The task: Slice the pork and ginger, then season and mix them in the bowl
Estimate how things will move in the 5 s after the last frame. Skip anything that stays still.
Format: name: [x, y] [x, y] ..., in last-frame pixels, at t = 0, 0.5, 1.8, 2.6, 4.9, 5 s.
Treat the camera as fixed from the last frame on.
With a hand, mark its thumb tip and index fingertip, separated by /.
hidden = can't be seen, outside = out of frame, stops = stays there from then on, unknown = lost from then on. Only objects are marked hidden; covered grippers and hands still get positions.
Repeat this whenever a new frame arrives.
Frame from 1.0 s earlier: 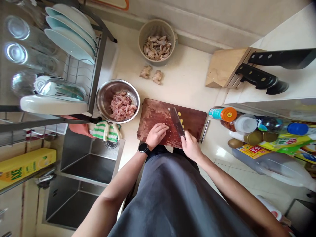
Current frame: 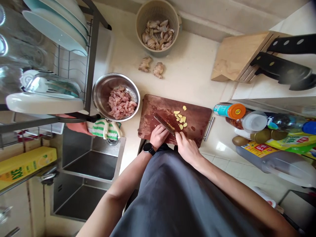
steel cleaver with black handle: [165, 125] [164, 122] hidden [213, 135] [206, 156] [206, 152]
left hand: [169, 132]/[171, 131] [168, 132]/[170, 131] [163, 126]/[165, 125] [166, 122]/[169, 119] unknown

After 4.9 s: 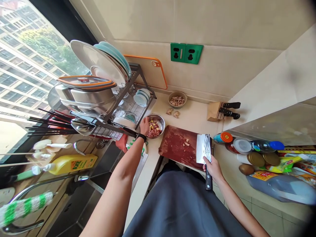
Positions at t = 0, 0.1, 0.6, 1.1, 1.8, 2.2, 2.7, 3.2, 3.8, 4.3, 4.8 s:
steel cleaver with black handle: [204, 151] [204, 151] [204, 153] [203, 150] [201, 148] [200, 142] [201, 146] stops
steel bowl of sliced pork: [155, 126] [155, 126] [155, 126] [155, 126] [155, 126] [151, 126] [152, 127] [152, 127] [154, 127] [169, 137] [213, 187]
pile of ginger slices: [153, 124] [153, 124] [153, 124] [153, 124] [153, 124] [153, 124] [153, 124] [151, 125] [152, 125] [163, 132] [217, 182]
right hand: [202, 156]/[203, 157] [202, 156]/[203, 157] [204, 159]/[204, 160] [205, 157]/[204, 157] [204, 154]/[204, 154] [193, 152]/[193, 148] [174, 144]/[173, 144] [191, 130]/[190, 130] [172, 123]/[170, 124] [162, 147]/[162, 128] [219, 189]/[216, 176]

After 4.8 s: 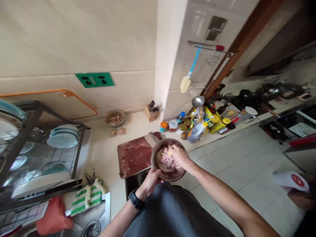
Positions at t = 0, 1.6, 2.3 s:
steel bowl of sliced pork: [169, 160] [269, 164] [268, 145]
pile of ginger slices: [169, 155] [273, 158] [271, 140]
left hand: [165, 172]/[165, 169] [267, 167]/[262, 164] [271, 147]/[265, 145]
right hand: [172, 158]/[167, 152] [268, 167]/[259, 155] [274, 150]/[265, 141]

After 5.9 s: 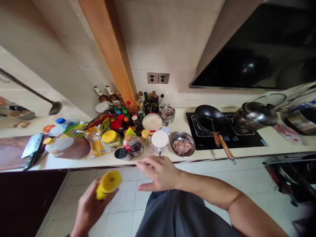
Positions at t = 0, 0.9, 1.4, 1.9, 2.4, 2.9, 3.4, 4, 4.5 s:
yellow squeeze bottle of sauce: hidden [230, 185] [224, 152] [199, 136] [202, 137] [203, 138] [204, 138] [204, 138] [208, 140]
right hand: [140, 188]/[139, 165] [242, 165]/[225, 165] [231, 156]/[238, 146] [203, 136]/[210, 126] [206, 135]/[213, 127] [206, 136]/[214, 128] [207, 136]/[215, 128] [207, 136]/[215, 129] [207, 141]/[217, 134]

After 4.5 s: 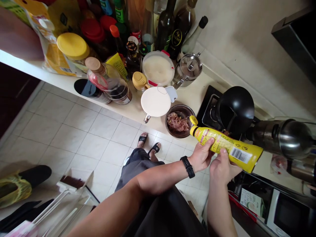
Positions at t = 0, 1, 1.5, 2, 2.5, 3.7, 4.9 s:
yellow squeeze bottle of sauce: [227, 147] [226, 148] [228, 155] [230, 176] [195, 195] [36, 67] [38, 65]
clear jug with white lid: [156, 103] [156, 103] [156, 103] [156, 103] [156, 103] [156, 103] [134, 98]
left hand: [214, 139]/[216, 138] [208, 129]/[210, 133] [214, 132]/[212, 135] [241, 163]/[227, 153] [188, 189]/[184, 183] [47, 63]/[32, 59] [93, 96]/[83, 81]
right hand: [223, 147]/[244, 146] [222, 144]/[243, 146] [224, 158]/[232, 151] unknown

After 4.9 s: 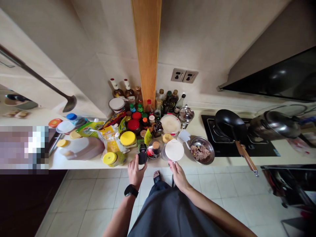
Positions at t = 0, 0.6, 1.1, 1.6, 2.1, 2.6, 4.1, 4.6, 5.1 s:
small white plastic spoon: [188, 145] [188, 145] [188, 145] [188, 143] [192, 135] [192, 135] [213, 147] [192, 136] [196, 136]
left hand: [145, 162]/[138, 155] [159, 176]/[158, 172] [191, 156]/[188, 152] unknown
right hand: [172, 167]/[169, 164] [194, 143]/[188, 134] unknown

